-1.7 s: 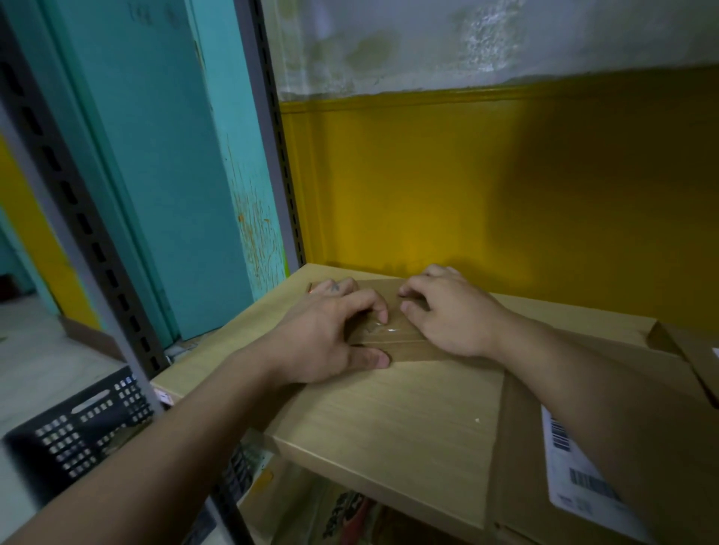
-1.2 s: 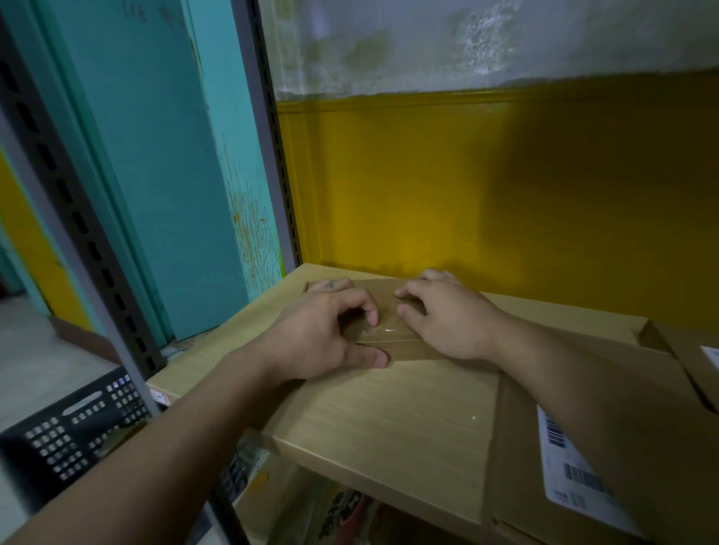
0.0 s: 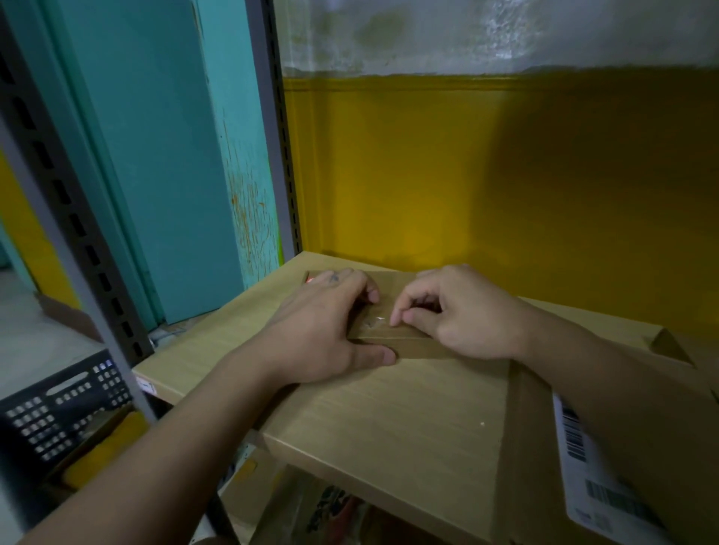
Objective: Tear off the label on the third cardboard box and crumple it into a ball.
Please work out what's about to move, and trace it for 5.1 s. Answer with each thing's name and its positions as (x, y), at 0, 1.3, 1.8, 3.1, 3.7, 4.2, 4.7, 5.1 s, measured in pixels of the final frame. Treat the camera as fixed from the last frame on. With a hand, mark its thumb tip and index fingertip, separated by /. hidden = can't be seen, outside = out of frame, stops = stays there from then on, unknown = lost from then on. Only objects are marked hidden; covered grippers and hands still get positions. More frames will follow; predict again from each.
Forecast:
flat brown cardboard box: (384, 309) (397, 303) (396, 304) (376, 269) (442, 280) (446, 287) (441, 285) (434, 284)
small red-bordered white label: (311, 276) (311, 276) hidden (303, 234) (372, 246) (378, 256) (370, 255) (390, 255)
scrap of clear tape: (391, 321) (415, 284) (413, 295) (350, 345) stops
left hand: (400, 355)/(385, 296) (401, 346)/(385, 310) (394, 317)/(372, 323) (325, 229)/(328, 232) (344, 213)/(391, 241) (355, 225)/(374, 267) (357, 229)/(372, 263) (380, 238)/(385, 252)
right hand: (397, 312)/(386, 326) (410, 271)/(431, 307) (408, 288)/(425, 299) (423, 251)/(454, 198) (381, 254)/(367, 233) (394, 248)/(375, 245) (386, 252)/(370, 257) (425, 229)/(414, 226)

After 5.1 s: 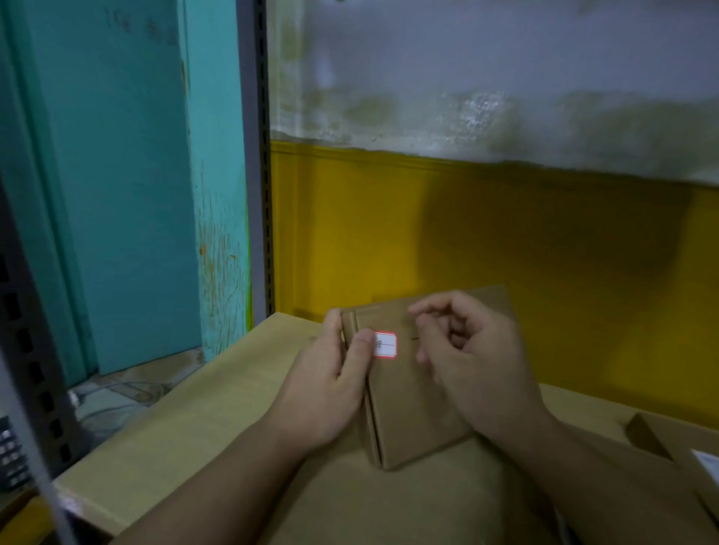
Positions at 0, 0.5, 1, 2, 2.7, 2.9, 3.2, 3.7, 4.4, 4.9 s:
flat brown cardboard box: (427, 374) (412, 290) (410, 324) (408, 321) (421, 319) (422, 318) (419, 317) (408, 318) (417, 321) (419, 321)
small red-bordered white label: (384, 345) (344, 312) (324, 318) (323, 325) (329, 329) (329, 328) (324, 327) (315, 329) (327, 325) (324, 325)
left hand: (372, 323)/(374, 333) (321, 301)/(327, 327) (334, 305)/(307, 257) (338, 319)/(323, 279) (348, 322)/(334, 285) (346, 323)/(336, 286) (340, 321)/(334, 289) (333, 319)/(321, 286) (348, 321)/(320, 274) (344, 320)/(328, 282)
right hand: (418, 315)/(410, 316) (446, 304)/(521, 246) (425, 325)/(524, 233) (405, 333)/(438, 257) (416, 321)/(440, 256) (417, 322)/(441, 257) (409, 322)/(432, 257) (392, 332)/(418, 257) (411, 324)/(436, 254) (415, 325)/(442, 255)

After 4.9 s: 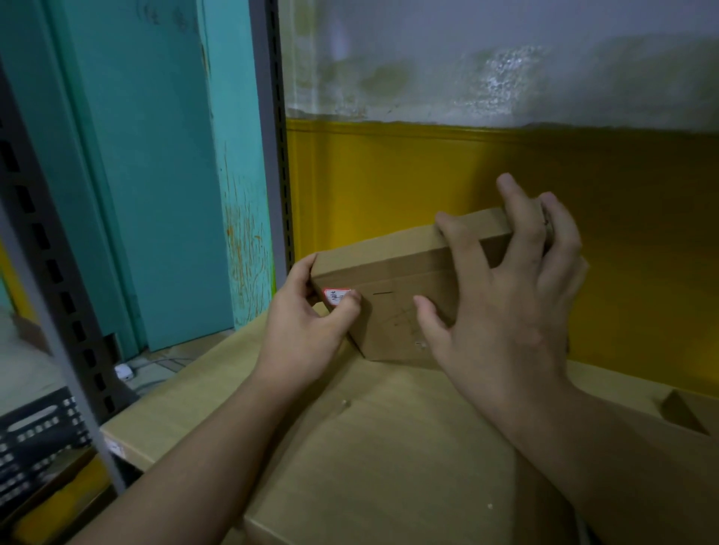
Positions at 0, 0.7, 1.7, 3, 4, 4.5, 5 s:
left hand: (356, 290)/(340, 253) (349, 292)/(330, 253) (351, 291)/(322, 247) (351, 296)/(325, 255) (369, 302)/(341, 257) (357, 303)/(329, 255) (366, 309)/(325, 238)
right hand: (425, 294)/(453, 221) (412, 296)/(434, 220) (417, 291)/(445, 193) (417, 289)/(434, 211) (431, 289)/(454, 211) (419, 291)/(433, 215) (424, 292)/(443, 220)

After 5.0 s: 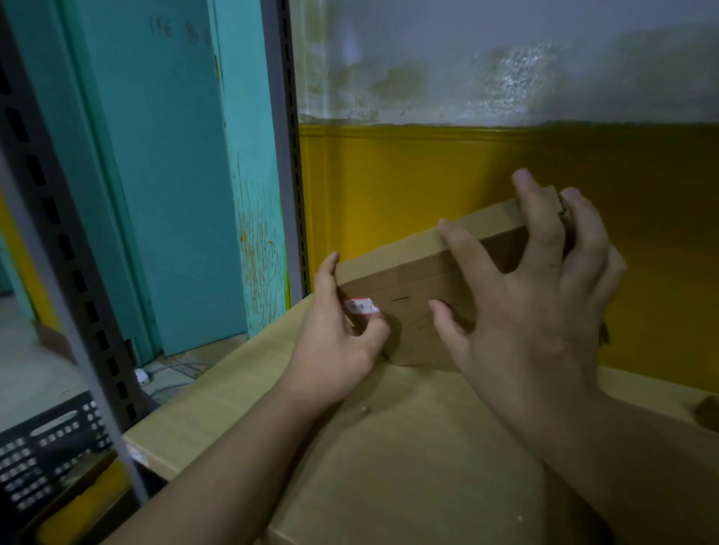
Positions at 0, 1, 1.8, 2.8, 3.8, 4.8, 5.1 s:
flat brown cardboard box: (455, 288) (449, 287) (462, 286) (459, 288) (449, 317) (446, 318) (432, 317)
small red-bordered white label: (361, 306) (354, 308) (365, 306) (362, 308) (382, 281) (375, 281) (363, 282)
left hand: (383, 314)/(340, 243) (379, 308)/(340, 250) (386, 315)/(348, 244) (360, 312)/(343, 249) (384, 305)/(387, 316) (368, 299)/(378, 303) (375, 301)/(371, 283)
right hand: (444, 297)/(462, 223) (437, 296)/(450, 220) (437, 301)/(461, 224) (440, 304)/(465, 225) (454, 313)/(493, 261) (454, 318)/(487, 277) (446, 313)/(473, 274)

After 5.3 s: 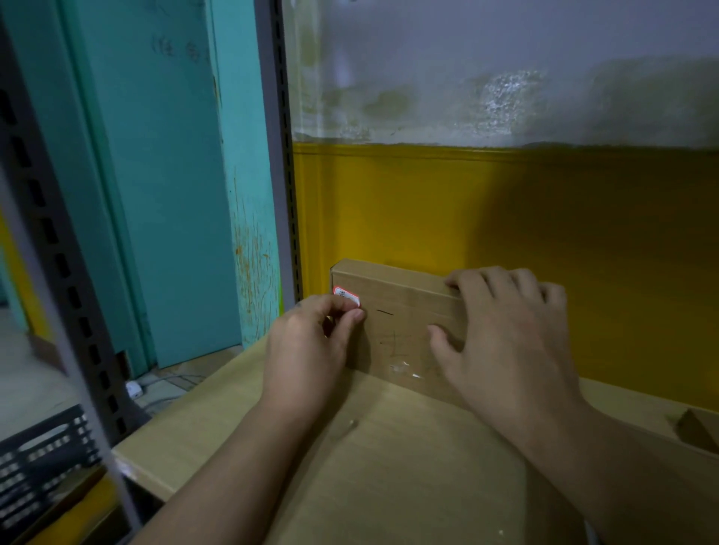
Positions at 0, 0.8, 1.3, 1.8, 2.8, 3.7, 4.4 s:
small red-bordered white label: (346, 297) (341, 299) (339, 296) (344, 291) (336, 298) (322, 299) (317, 294)
left hand: (360, 312)/(358, 306) (346, 305)/(347, 309) (340, 300)/(343, 307) (333, 294)/(336, 295) (342, 302)/(337, 307) (312, 293)/(310, 299) (317, 297)/(315, 278)
right hand: (434, 329)/(458, 295) (430, 324)/(442, 294) (431, 319)/(446, 291) (437, 316)/(454, 286) (431, 325)/(444, 291) (435, 319)/(453, 290) (436, 315)/(453, 283)

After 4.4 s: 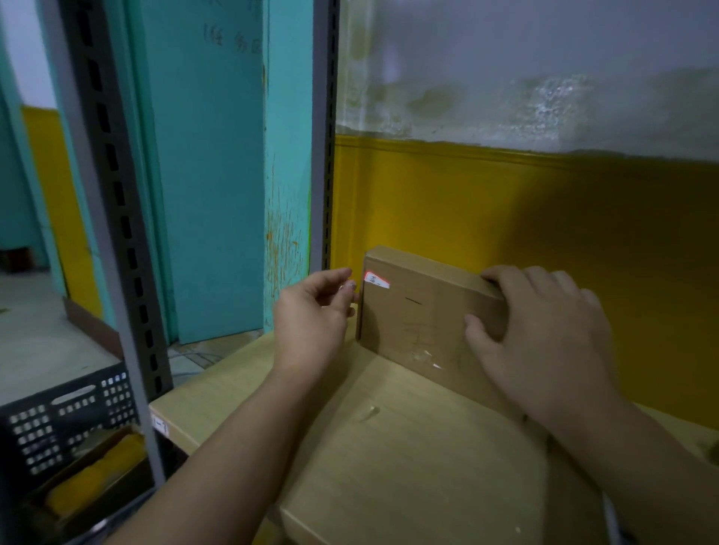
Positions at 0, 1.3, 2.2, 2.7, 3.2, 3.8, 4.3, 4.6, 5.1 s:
small red-bordered white label: (348, 281) (343, 280) (357, 298) hidden hidden hidden hidden hidden (378, 392)
left hand: (348, 284)/(348, 265) (340, 282)/(354, 276) (361, 303)/(352, 306) (362, 288)/(362, 298) (386, 298)/(377, 337) (384, 421)/(395, 407) (380, 403)/(380, 416) (360, 370)/(359, 397) (381, 400)/(387, 388)
right hand: (467, 311)/(486, 282) (471, 303)/(489, 266) (472, 304)/(491, 262) (473, 307)/(492, 267) (465, 305)/(484, 274) (443, 317)/(470, 260) (419, 381)/(424, 356) (412, 410)/(414, 382) (397, 436)/(401, 386)

